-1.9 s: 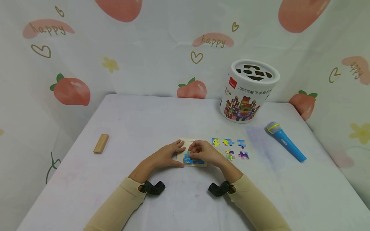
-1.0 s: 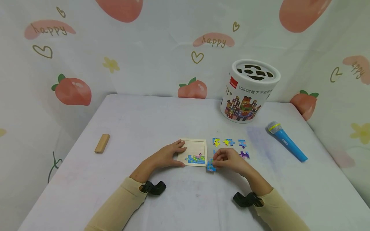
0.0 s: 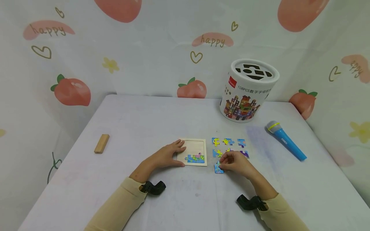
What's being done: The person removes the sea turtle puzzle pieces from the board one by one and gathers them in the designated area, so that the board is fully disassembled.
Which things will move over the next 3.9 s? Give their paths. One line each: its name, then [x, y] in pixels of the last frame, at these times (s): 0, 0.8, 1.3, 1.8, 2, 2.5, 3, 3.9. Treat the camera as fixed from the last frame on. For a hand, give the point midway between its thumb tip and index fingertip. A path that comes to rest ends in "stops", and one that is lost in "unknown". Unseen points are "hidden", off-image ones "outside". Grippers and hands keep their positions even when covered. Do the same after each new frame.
right hand: [219, 166] [219, 171] [219, 170] [217, 166] [212, 161] [200, 158] [192, 159] [192, 159]

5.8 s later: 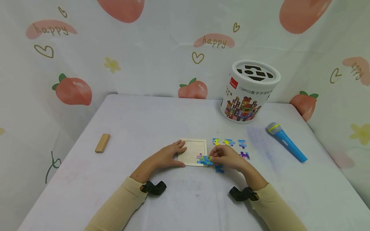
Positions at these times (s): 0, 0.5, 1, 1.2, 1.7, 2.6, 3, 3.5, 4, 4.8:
blue and green edge puzzle piece: [206, 161] [218, 163] [228, 164] [231, 165] [232, 168] stops
right hand: [209, 159] [219, 161] [230, 162] [234, 162] [234, 165] [235, 168] [235, 170] [234, 170] [234, 167] [209, 155]

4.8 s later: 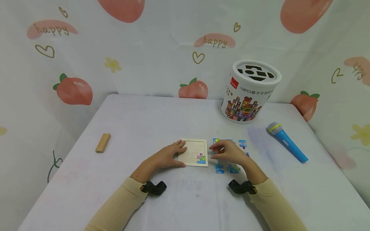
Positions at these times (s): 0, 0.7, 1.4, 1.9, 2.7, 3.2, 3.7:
pink, green and blue corner puzzle piece: [201, 158] [201, 158] [201, 158] [217, 161] [242, 165] [249, 168] [250, 168]
right hand: [209, 155] [200, 158] [201, 156] [216, 158] [242, 161] [249, 164] [250, 165]

